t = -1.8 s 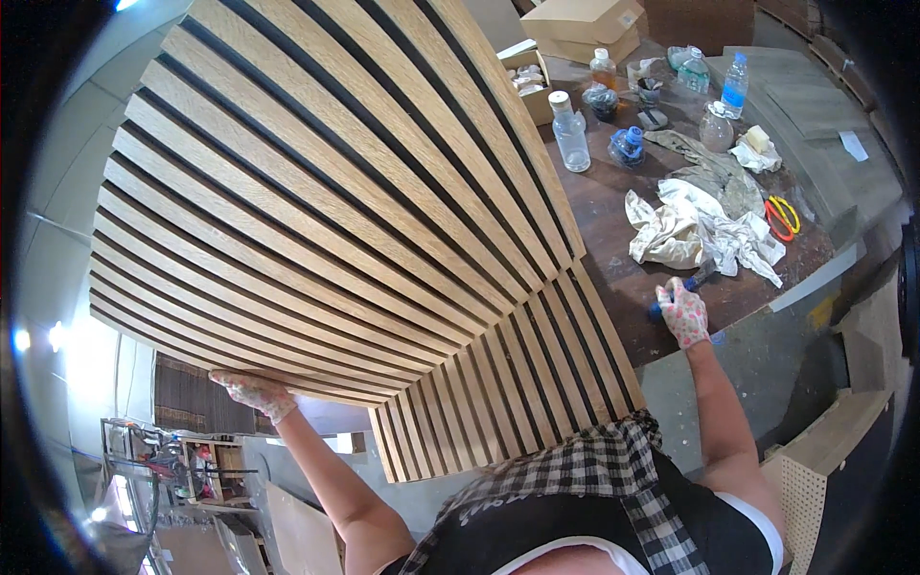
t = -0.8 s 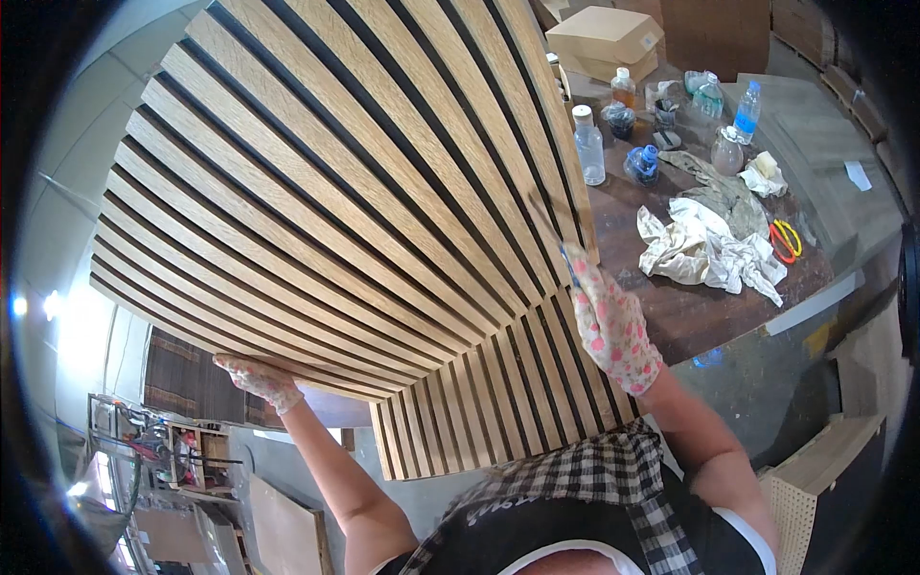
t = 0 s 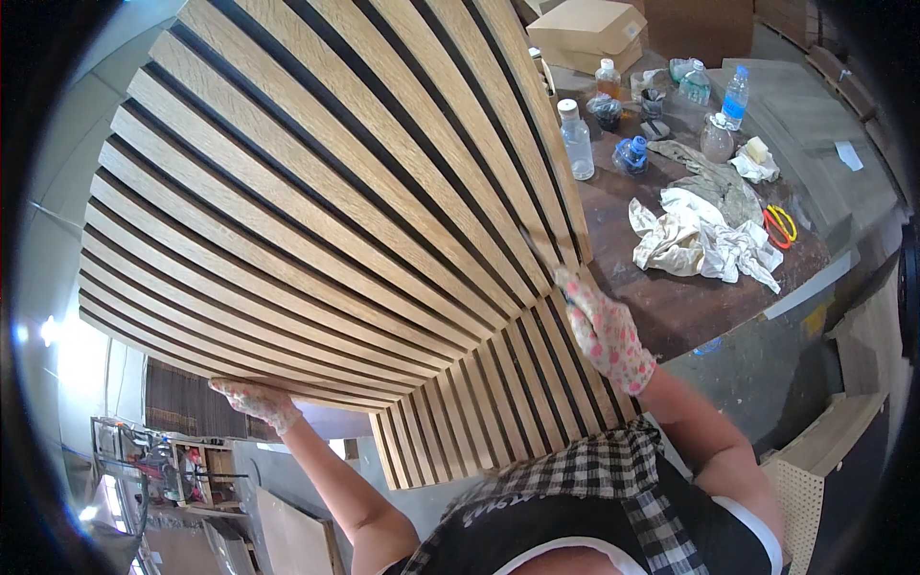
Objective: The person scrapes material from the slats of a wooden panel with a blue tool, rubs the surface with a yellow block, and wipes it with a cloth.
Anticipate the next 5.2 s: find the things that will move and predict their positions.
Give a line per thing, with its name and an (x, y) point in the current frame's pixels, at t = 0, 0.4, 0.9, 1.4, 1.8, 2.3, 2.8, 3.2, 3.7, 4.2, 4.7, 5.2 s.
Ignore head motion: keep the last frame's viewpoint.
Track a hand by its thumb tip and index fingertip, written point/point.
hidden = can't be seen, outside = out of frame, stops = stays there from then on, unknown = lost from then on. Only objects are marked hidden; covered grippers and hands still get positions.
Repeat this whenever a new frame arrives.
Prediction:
slatted wooden panel: (342, 216) (343, 214) (345, 221) (351, 234) (359, 239) (354, 241) (355, 242) (346, 244) (329, 249) (298, 276) (284, 292) (306, 248)
blue-handled scraper: (555, 273) (563, 272) (568, 290) (538, 316) (543, 330) (509, 337) (508, 337) (445, 380) (438, 378) (384, 414) (410, 424) (408, 419)
left hand: (215, 394)/(217, 359) (215, 395)/(213, 365) (216, 390)/(211, 360) (217, 375)/(220, 351) (218, 366)/(224, 349) (219, 360)/(232, 342) (222, 359)/(240, 341) (233, 350)/(248, 340) (237, 346)/(249, 331) (242, 341)/(248, 327) (244, 346)/(244, 332) (253, 345)/(254, 330)
right hand: (573, 312)/(564, 270) (582, 305)/(574, 263) (586, 311)/(577, 283) (566, 349)/(562, 318) (561, 354)/(565, 332) (538, 365)/(537, 341) (538, 362)/(534, 337) (497, 387)/(474, 364) (488, 388)/(470, 364) (434, 417)/(416, 391) (446, 420)/(432, 391) (453, 423)/(436, 403)

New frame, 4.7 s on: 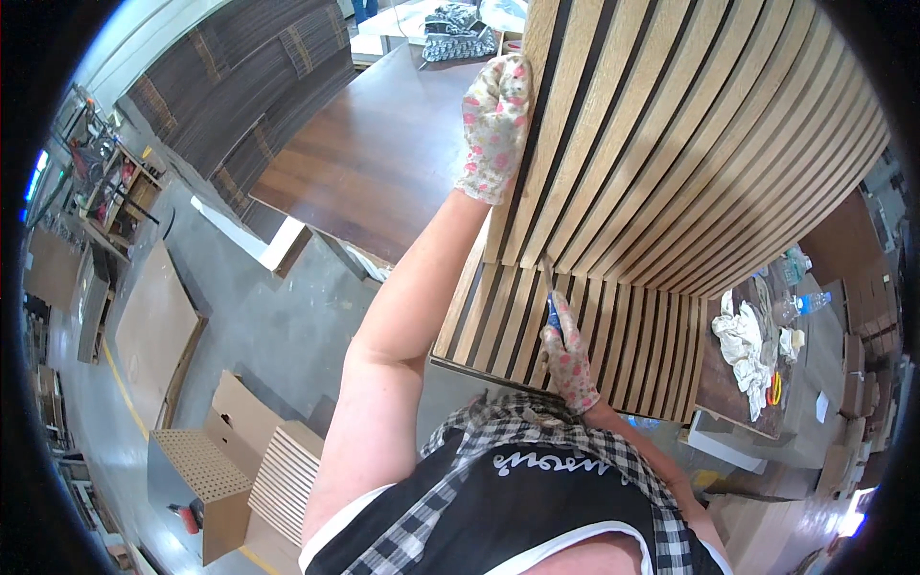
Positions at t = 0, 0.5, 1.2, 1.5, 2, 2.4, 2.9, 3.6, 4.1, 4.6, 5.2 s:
slatted wooden panel: (697, 122) (691, 115) (668, 101) (647, 87) (649, 90) (656, 91) (663, 93) (671, 94) (672, 97) (673, 91) (668, 91)
blue-handled scraper: (551, 302) (571, 297) (766, 314) (733, 333) (790, 191) (837, 108) (817, 176) (787, 134) (769, 158) (774, 151) (778, 171)
left hand: (521, 71)/(529, 62) (507, 80)/(511, 71) (465, 71)/(484, 78) (444, 73)/(451, 70) (466, 71)/(474, 78) (467, 77)/(471, 89) (473, 80)/(478, 86) stops
right hand: (554, 322)/(563, 287) (568, 330)/(578, 301) (747, 308)/(755, 301) (728, 328)/(746, 319) (776, 231)/(797, 200) (822, 142)/(843, 118) (800, 206)/(832, 182) (764, 171)/(791, 143) (749, 177)/(772, 153) (760, 180)/(768, 149) (773, 207)/(781, 167)

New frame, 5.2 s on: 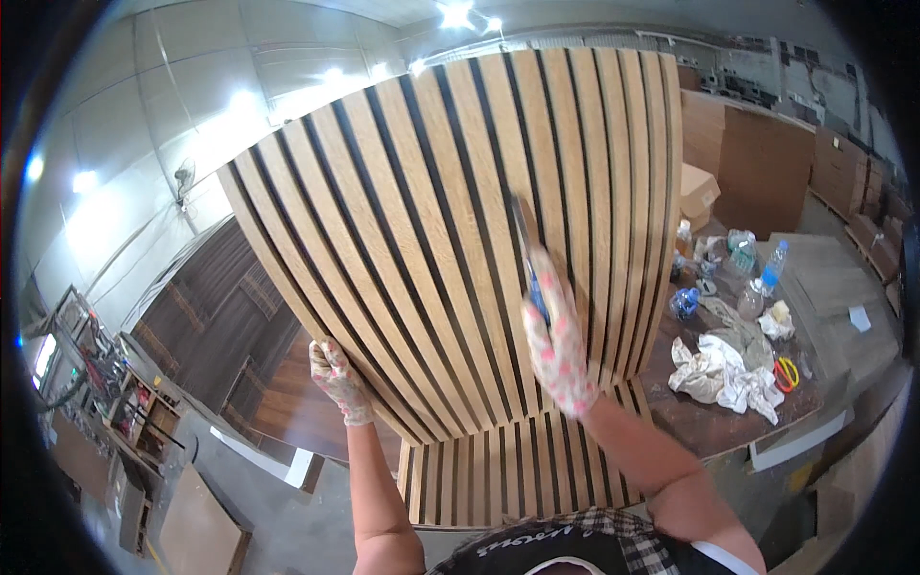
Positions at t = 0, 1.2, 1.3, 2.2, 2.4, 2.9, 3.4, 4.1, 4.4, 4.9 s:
slatted wooden panel: (482, 241) (463, 247) (461, 247) (482, 252) (491, 281) (534, 404) (532, 413) stops
blue-handled scraper: (529, 266) (640, 199) (639, 227) (681, 267) (687, 254) (674, 356) (671, 341) (472, 447) (514, 436) (679, 411)
left hand: (325, 340)/(334, 337) (306, 346)/(309, 331) (307, 348)/(314, 336) (343, 361)/(352, 355) (345, 346)/(361, 354) (406, 409)/(421, 415) (355, 380)/(356, 380) (415, 468)/(396, 441) (412, 514)/(394, 468) (405, 466)/(395, 439)
right hand: (535, 304)/(541, 254) (638, 249)/(650, 215) (640, 268)/(651, 237) (672, 279)/(669, 277) (673, 273)/(673, 265) (662, 364)/(666, 361) (662, 348)/(667, 340) (495, 459)/(474, 437) (527, 448)/(516, 426) (680, 428)/(689, 405)

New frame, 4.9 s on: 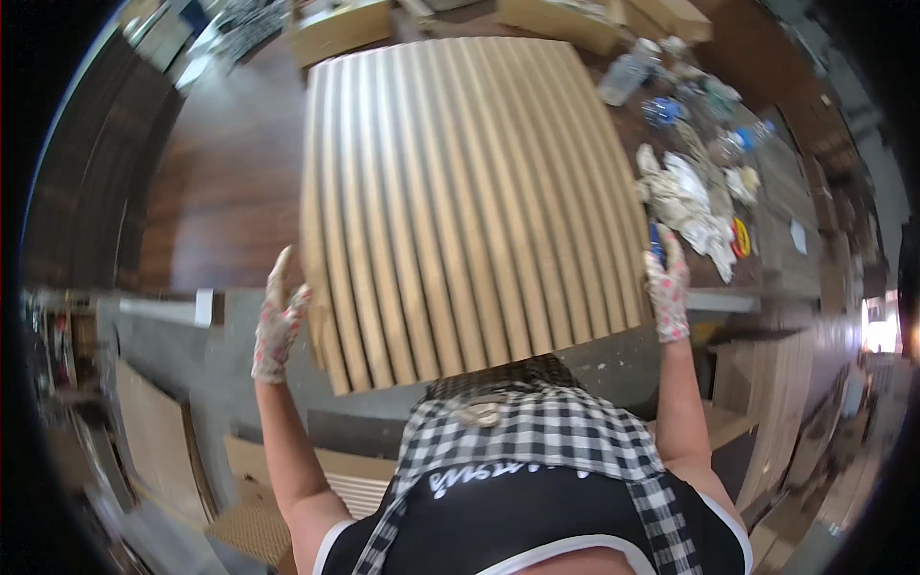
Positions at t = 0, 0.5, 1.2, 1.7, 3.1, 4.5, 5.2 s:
slatted wooden panel: (467, 201) (458, 195) (435, 192) (452, 195) (464, 190) stops
blue-handled scraper: (654, 233) (657, 207) (647, 220) stops
yellow block: (749, 178) (749, 178) (690, 141) (558, 42) (607, 354) (296, 166) (301, 144)
left hand: (306, 289)/(287, 250) (282, 254)/(266, 250) (276, 251)/(261, 265) (283, 252)/(269, 266) (294, 245)/(280, 229) (385, 417)/(382, 410) (394, 408)/(391, 401)
right hand: (650, 253)/(661, 229) (652, 223)/(659, 203) (695, 151)/(696, 132) (555, 45)/(560, 29) (608, 368)/(621, 338) (303, 172)/(283, 157) (299, 152)/(298, 136)

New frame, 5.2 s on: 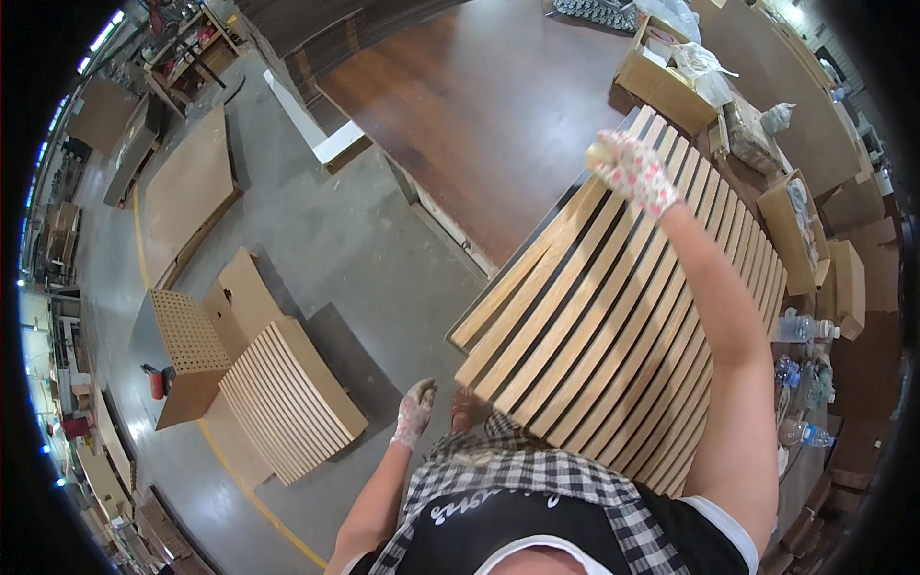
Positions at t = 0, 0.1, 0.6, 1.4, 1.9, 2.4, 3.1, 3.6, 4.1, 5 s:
yellow block: (599, 157) (563, 213) (468, 377) (619, 479) (692, 516) (675, 543) (727, 476) (684, 476) (681, 478) (740, 405)
stained white cloth: (782, 460) (782, 460) (782, 460) (782, 460) (782, 460) (756, 478) (698, 375) (745, 397) (762, 256) (756, 223)
left hand: (430, 391)/(431, 382) (434, 386)/(435, 376) (433, 393)/(437, 382) (500, 424)/(509, 417) (650, 521)/(652, 517) (733, 442)/(755, 432) (762, 447)/(788, 419) (704, 412)/(724, 402) (759, 276)/(765, 258) (753, 238)/(758, 224)
right hand: (593, 160)/(599, 146) (560, 223)/(568, 194) (472, 395)/(462, 357) (609, 490)/(626, 480) (682, 521)/(705, 514) (670, 546)/(686, 542) (724, 483)/(742, 469) (689, 489)/(690, 454) (692, 491)/(680, 465) (738, 414)/(753, 411)

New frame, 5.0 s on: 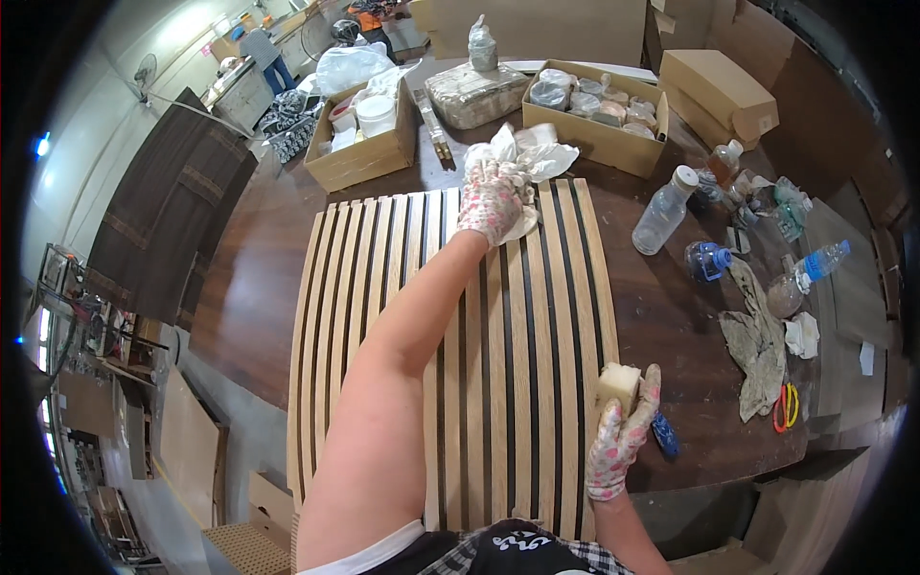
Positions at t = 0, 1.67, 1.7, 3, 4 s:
slatted wooden panel: (457, 345) (457, 345) (457, 345) (457, 345) (450, 367)
yellow block: (618, 387) (609, 382) (611, 382) (595, 340) (636, 337)
stained white cloth: (515, 172) (336, 326) (332, 307) (530, 500) (280, 461)
left hand: (517, 193)/(516, 172) (361, 348)/(353, 322) (349, 317)/(339, 295) (565, 537)/(584, 519) (286, 463)/(279, 451)
right hand: (617, 403)/(655, 373) (609, 393)/(637, 359) (610, 392)/(637, 360) (590, 346)/(608, 317) (636, 341)/(652, 315)

